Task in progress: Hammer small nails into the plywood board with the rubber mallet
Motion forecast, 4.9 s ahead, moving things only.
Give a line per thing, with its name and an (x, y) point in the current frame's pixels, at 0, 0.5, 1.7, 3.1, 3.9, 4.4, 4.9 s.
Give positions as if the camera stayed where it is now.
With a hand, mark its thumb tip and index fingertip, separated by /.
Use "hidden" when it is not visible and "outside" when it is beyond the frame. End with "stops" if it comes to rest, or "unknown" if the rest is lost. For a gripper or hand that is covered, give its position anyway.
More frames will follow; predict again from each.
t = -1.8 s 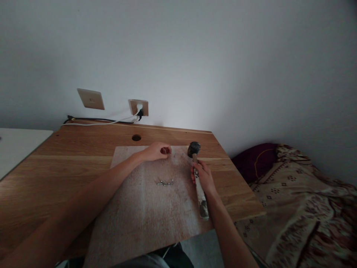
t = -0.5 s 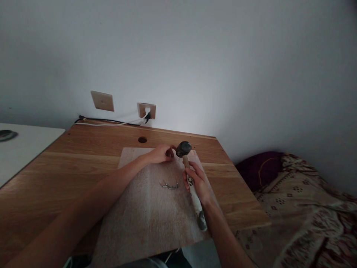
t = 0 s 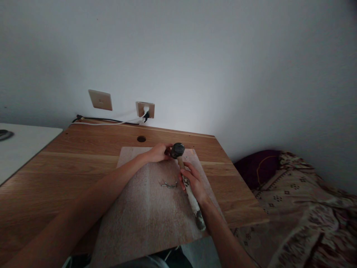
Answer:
rubber mallet with white handle: (186, 182) (186, 182) (194, 179) (191, 180) (185, 181) (184, 181) (181, 183)
left hand: (172, 160)/(176, 151) (172, 160)/(177, 151) (178, 187)/(184, 185) (165, 157)/(168, 157) (163, 158)/(167, 158) (162, 158)/(166, 158) (162, 157)/(168, 150)
right hand: (180, 169)/(179, 166) (181, 170)/(180, 167) (190, 166)/(189, 163) (187, 167)/(185, 164) (181, 169)/(181, 165) (179, 170)/(178, 165) (175, 172)/(173, 168)

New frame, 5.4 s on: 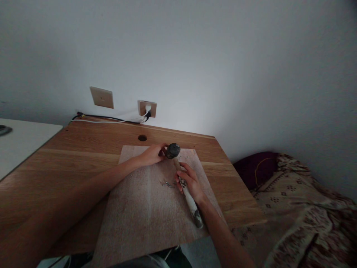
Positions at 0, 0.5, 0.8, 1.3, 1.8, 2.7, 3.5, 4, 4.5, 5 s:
rubber mallet with white handle: (182, 182) (183, 182) (183, 182) (183, 182) (190, 180) (192, 179) (192, 179) (191, 179) (189, 179) (178, 180)
left hand: (163, 157)/(169, 150) (162, 157)/(170, 149) (162, 156)/(169, 149) (163, 157)/(169, 149) (169, 163)/(170, 158) (174, 185)/(180, 185) (156, 158)/(158, 162) (154, 157)/(156, 162) (160, 157)/(163, 158) (160, 158)/(165, 149)
right hand: (177, 171)/(176, 167) (178, 172)/(176, 167) (178, 171)/(176, 166) (178, 172)/(176, 167) (187, 167)/(186, 163) (189, 166)/(188, 163) (188, 166)/(187, 162) (188, 166)/(187, 163) (185, 165)/(183, 163) (172, 166)/(171, 163)

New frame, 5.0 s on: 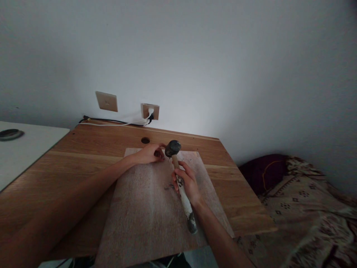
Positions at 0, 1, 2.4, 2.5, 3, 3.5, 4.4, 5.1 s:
rubber mallet with white handle: (181, 183) (178, 185) (190, 180) (190, 180) (188, 180) (187, 181) (175, 186) (175, 186)
small metal nail: hidden hidden (171, 186) (171, 185) (156, 156) stops
left hand: (163, 161)/(168, 151) (163, 161)/(168, 150) (168, 186)/(168, 185) (168, 186)/(167, 187) (152, 159)/(152, 162) (152, 160)/(153, 165) (157, 162)/(164, 152) (155, 162)/(163, 155)
right hand: (175, 170)/(174, 166) (171, 173)/(171, 168) (188, 165)/(189, 162) (188, 165)/(188, 162) (186, 166)/(185, 162) (184, 167)/(183, 163) (169, 174)/(167, 168) (169, 176)/(168, 170)

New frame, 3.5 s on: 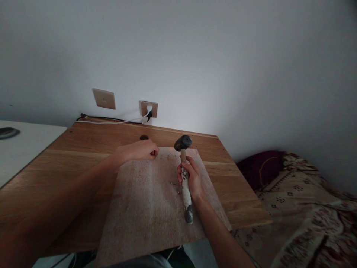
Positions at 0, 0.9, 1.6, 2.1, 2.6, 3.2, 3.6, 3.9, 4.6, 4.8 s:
rubber mallet with white handle: (185, 177) (174, 182) (173, 183) (173, 182) (173, 182) (189, 176) (187, 176) (188, 176) (186, 177) (185, 178)
small metal nail: hidden hidden hidden hidden hidden hidden (173, 185) (167, 171) (150, 153) (151, 154)
left hand: (151, 157)/(152, 163) (156, 159)/(163, 150) (154, 159)/(161, 152) (155, 159)/(161, 152) (155, 159)/(161, 153) (167, 180)/(168, 180) (170, 185)/(176, 183) (163, 174)/(164, 175) (143, 155)/(145, 158) (146, 156)/(147, 160)
right hand: (182, 163)/(182, 159) (167, 170)/(166, 165) (167, 172)/(166, 166) (167, 172)/(166, 167) (167, 172)/(166, 167) (187, 161)/(187, 158) (185, 162)/(184, 159) (186, 162)/(185, 158) (184, 163)/(183, 160) (182, 163)/(182, 160)

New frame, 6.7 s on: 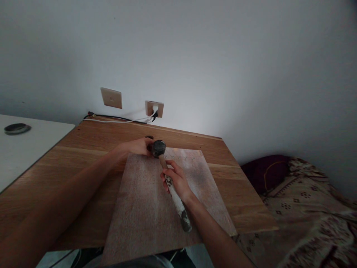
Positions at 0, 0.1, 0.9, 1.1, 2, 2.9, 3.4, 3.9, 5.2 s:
rubber mallet with white handle: (170, 183) (170, 183) (170, 183) (169, 184) (196, 173) (189, 176) (170, 181) (162, 186) (162, 187)
small metal nail: hidden hidden hidden hidden (169, 158) (149, 153) stops
left hand: (155, 158)/(158, 154) (155, 158)/(158, 153) (155, 159)/(159, 154) (155, 158)/(159, 154) (166, 164)/(168, 161) (147, 154)/(148, 154) (147, 157)/(148, 156) (143, 157)/(150, 149) (144, 157)/(149, 151)
right hand: (163, 170)/(163, 165) (164, 170)/(163, 165) (164, 171)/(163, 166) (164, 171)/(163, 166) (196, 159)/(197, 156) (187, 161)/(188, 158) (166, 167)/(167, 163) (156, 171)/(157, 167) (157, 172)/(158, 168)

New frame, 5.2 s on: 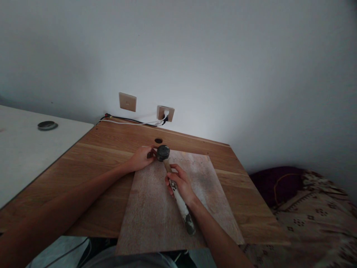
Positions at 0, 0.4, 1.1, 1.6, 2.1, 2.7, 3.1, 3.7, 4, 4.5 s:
rubber mallet with white handle: (173, 186) (174, 187) (185, 197) (192, 203) (250, 204) (250, 204) (250, 204) (250, 204) (176, 185) (178, 185)
plywood board: (175, 198) (175, 198) (175, 198) (175, 198) (184, 195) (225, 193) (217, 192) (161, 180) stops
left hand: (154, 158)/(159, 153) (154, 158)/(159, 152) (157, 159)/(159, 153) (152, 157)/(156, 149) (143, 174)/(155, 149) (192, 175)/(194, 165) (190, 178)/(189, 169) unknown

